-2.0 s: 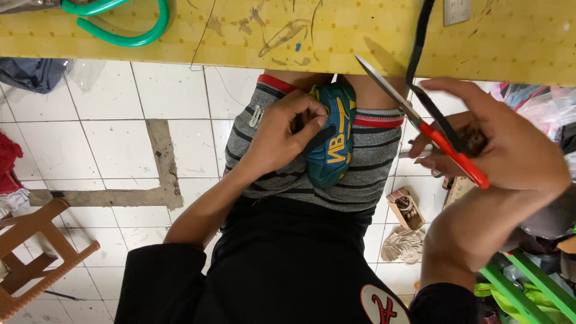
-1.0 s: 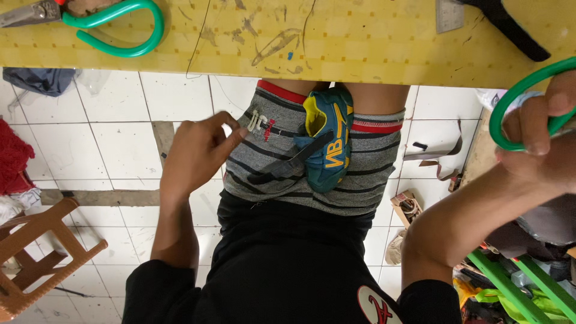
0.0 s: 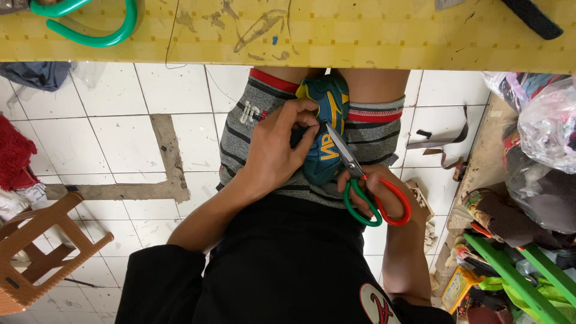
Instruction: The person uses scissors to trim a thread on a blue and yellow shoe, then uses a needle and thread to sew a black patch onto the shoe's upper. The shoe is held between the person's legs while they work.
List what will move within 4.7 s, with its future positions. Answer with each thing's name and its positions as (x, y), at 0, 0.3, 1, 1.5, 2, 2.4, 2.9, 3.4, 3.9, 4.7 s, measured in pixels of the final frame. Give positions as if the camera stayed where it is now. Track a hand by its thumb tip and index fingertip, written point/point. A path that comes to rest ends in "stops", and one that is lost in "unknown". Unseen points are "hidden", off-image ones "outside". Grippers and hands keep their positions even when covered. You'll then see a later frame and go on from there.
left hand: (315, 126)/(317, 105) (315, 125)/(313, 103) (315, 126)/(313, 108) (315, 126)/(314, 106) (318, 127)/(318, 109) (319, 126)/(321, 114) (315, 118)/(316, 115) (315, 119)/(317, 113) (315, 116)/(317, 119) (310, 119)/(312, 112)
right hand: (370, 174)/(339, 192) (367, 169)/(338, 190) (360, 166)/(335, 185) (363, 171)/(337, 183) (386, 163)/(344, 183) (388, 169)/(342, 183) (372, 165)/(337, 186) (372, 167)/(339, 186) (368, 165)/(338, 188) (362, 188)/(342, 194)

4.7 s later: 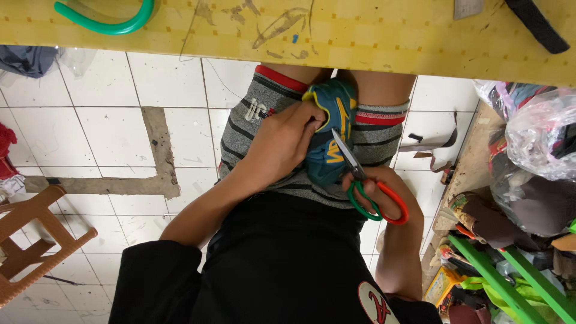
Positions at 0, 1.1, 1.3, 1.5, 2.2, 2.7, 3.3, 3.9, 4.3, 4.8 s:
blue and yellow shoe: (331, 131) (302, 117) (297, 114) (293, 110) (319, 116) (313, 116) stops
scissors with red and green handles: (360, 176) outside outside stops
sewing needle with thread: hidden hidden hidden (284, 136) hidden hidden hidden (319, 130) stops
left hand: (321, 119)/(323, 112) (282, 130)/(288, 125) (286, 132)/(291, 127) (285, 128)/(292, 121) (304, 119)/(309, 103) (312, 130)/(306, 116) (311, 131)/(310, 120) (312, 133)/(312, 120) (311, 134)/(311, 121) (315, 138)/(311, 124)
right hand: (370, 189)/(347, 194) (389, 56)/(400, 7) (330, 133)/(311, 120) (303, 133)/(287, 132) (419, 146)/(423, 144) (324, 117)/(331, 106) (321, 120)/(335, 110) (328, 142)/(322, 126) stops

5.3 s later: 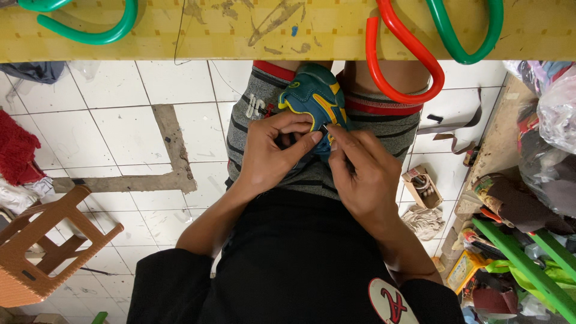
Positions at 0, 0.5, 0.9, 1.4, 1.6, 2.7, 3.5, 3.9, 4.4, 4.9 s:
blue and yellow shoe: (318, 109) (317, 114) (318, 113) (311, 109) (313, 109) (315, 118) (320, 118) (322, 123) (316, 123) (326, 127)
left hand: (319, 136)/(316, 121) (322, 141)/(319, 128) (325, 143)/(321, 127) (318, 136)/(314, 120) (322, 135)/(317, 119) (314, 123)/(318, 122) (312, 126)/(319, 115) (306, 129)/(318, 122) (297, 129)/(310, 126) (291, 123)/(306, 137)
right hand: (338, 139)/(329, 124) (339, 142)/(329, 131) (337, 136)/(330, 136) (327, 126)/(332, 145) (328, 123)/(336, 144) (333, 130)/(330, 130) (338, 129)/(337, 134) (366, 158)/(358, 163) (330, 177)/(332, 155) (393, 147)/(389, 133)

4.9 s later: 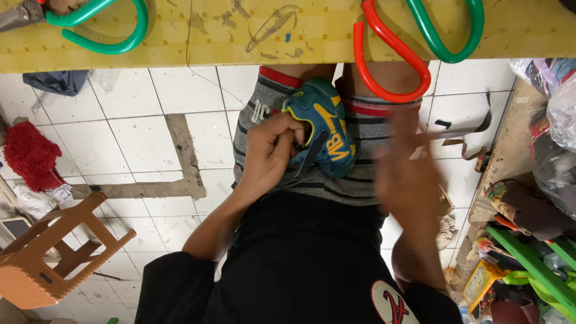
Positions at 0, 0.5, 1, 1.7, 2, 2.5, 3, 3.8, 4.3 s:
blue and yellow shoe: (324, 127) (313, 122) (310, 124) (312, 119) (312, 122) (323, 123) (319, 122) (319, 119) (320, 118)
left hand: (290, 124)/(304, 137) (280, 127)/(290, 145) (284, 128)/(293, 129) (297, 135)/(310, 127) (294, 134)/(306, 127) (304, 134)/(315, 130) (315, 136)/(316, 126) stops
right hand: (389, 145)/(385, 131) (329, 131)/(327, 121) (327, 124)/(328, 123) (331, 115)/(328, 120) (330, 117)/(328, 122) (380, 104)/(385, 102) (346, 153)/(336, 135) (338, 141)/(328, 129) (337, 141)/(328, 129)

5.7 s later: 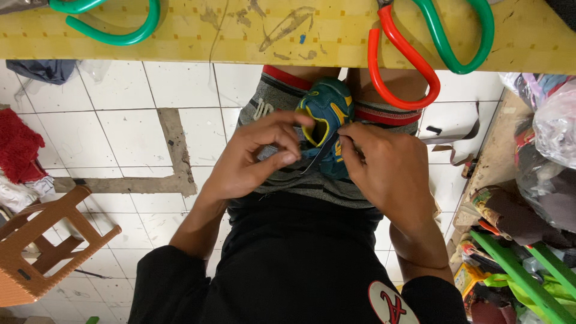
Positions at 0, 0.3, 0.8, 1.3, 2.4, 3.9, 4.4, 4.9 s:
blue and yellow shoe: (329, 126) (328, 125) (327, 126) (332, 129) (311, 146) (298, 138) stops
sewing needle with thread: hidden (338, 137) (336, 135) (348, 142) hidden hidden hidden hidden
left hand: (297, 153)/(303, 155) (319, 129)/(326, 123) (321, 137)/(329, 123) (322, 132)/(330, 127) (302, 155)/(290, 177) (236, 140)/(254, 161) (298, 154)/(303, 151) (295, 155)/(307, 149)
right hand: (344, 135)/(341, 139) (344, 137)/(340, 137) (338, 134)/(334, 137) (356, 143)/(350, 147) (345, 151)/(336, 147) (322, 154)/(318, 149) (322, 154)/(318, 155) (320, 154)/(317, 155)

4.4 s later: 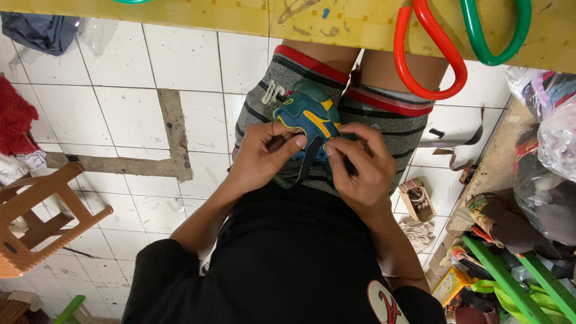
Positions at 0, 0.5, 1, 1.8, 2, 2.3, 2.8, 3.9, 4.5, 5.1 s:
blue and yellow shoe: (308, 122) (307, 121) (306, 122) (304, 91) (307, 92) (315, 99) (308, 95) stops
left hand: (306, 140)/(310, 138) (302, 142)/(314, 136) (295, 141)/(307, 143) (304, 116)/(302, 132) (299, 108)/(305, 119) (300, 111)/(308, 114) (299, 110)/(308, 118) (298, 111)/(309, 116) (307, 116)/(311, 117) (314, 126)/(309, 128)
right hand: (331, 141)/(327, 142) (329, 141)/(326, 142) (325, 141)/(325, 141) (342, 108)/(340, 109) (360, 83)/(361, 86) (384, 82)/(395, 71) (332, 133)/(323, 117) (333, 124)/(322, 112) (333, 126)/(322, 113) (330, 122)/(320, 119)

